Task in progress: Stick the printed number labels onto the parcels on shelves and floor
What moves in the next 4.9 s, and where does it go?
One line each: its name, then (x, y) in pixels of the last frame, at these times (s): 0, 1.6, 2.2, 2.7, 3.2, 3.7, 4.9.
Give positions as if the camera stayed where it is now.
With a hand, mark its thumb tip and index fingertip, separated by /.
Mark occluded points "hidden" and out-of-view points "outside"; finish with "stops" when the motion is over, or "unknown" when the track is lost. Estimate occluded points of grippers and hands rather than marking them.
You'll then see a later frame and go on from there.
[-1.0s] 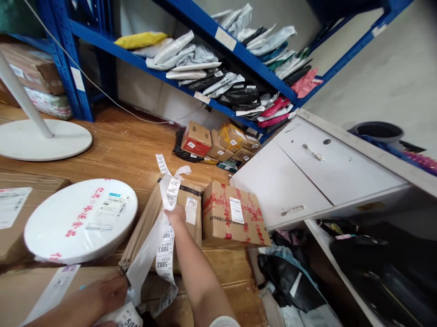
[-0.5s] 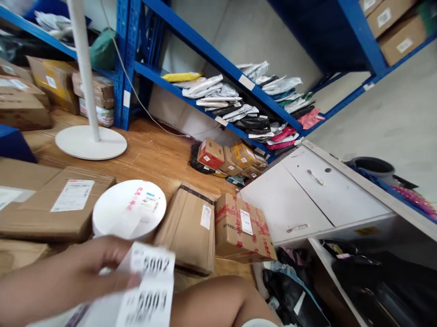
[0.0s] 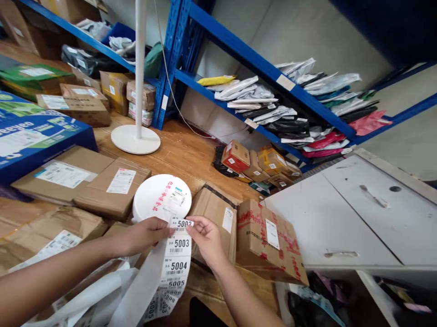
long strip of printed number labels: (176, 263) (148, 300) (143, 271) (126, 281) (114, 303) (98, 295) (72, 267)
white number label 5002: (181, 224) hidden hidden hidden (194, 267) stops
right hand: (188, 227)/(186, 220) (192, 260)/(186, 264) (149, 242)/(154, 236) (139, 249)/(147, 251) (156, 232)/(157, 236) (152, 228)/(151, 238) (78, 238)/(88, 236)

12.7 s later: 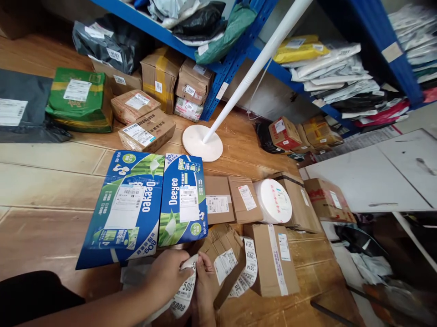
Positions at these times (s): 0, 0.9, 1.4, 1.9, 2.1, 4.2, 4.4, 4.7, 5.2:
long strip of printed number labels: (184, 289) (171, 296) (160, 296) (148, 296) (144, 297) (145, 288) (148, 286) (141, 289) (124, 297)
left hand: (192, 267)/(189, 274) (176, 275)/(171, 273) unknown
right hand: (200, 258)/(196, 255) (185, 260)/(183, 262) (183, 242)/(194, 240) (184, 242)/(189, 239) (181, 241)/(186, 240) (185, 245)/(174, 245) (182, 237)/(174, 241) (178, 242)/(173, 242) (202, 256)/(189, 261)

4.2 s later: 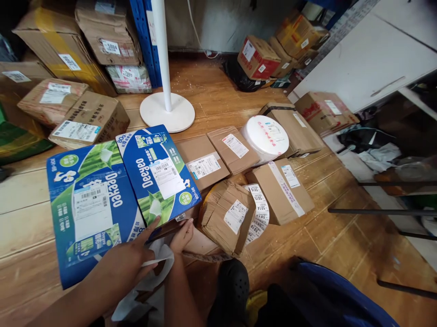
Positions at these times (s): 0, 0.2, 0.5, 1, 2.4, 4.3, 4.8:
long strip of printed number labels: (152, 272) (156, 269) (145, 276) (120, 294) (110, 316) (139, 313) outside
right hand: (189, 218)/(180, 223) (184, 213)/(179, 219) (180, 219)/(177, 220) (199, 221)/(190, 230) (115, 277)/(123, 267) (147, 246)/(148, 251) (136, 227)/(139, 231)

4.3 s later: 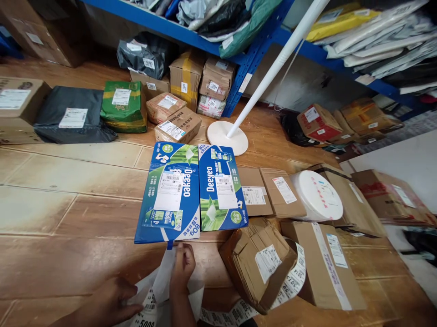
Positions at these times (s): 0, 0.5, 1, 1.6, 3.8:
long strip of printed number labels: (150, 304) outside hidden hidden outside
right hand: (180, 241)/(176, 246) (185, 218)/(184, 223) unknown

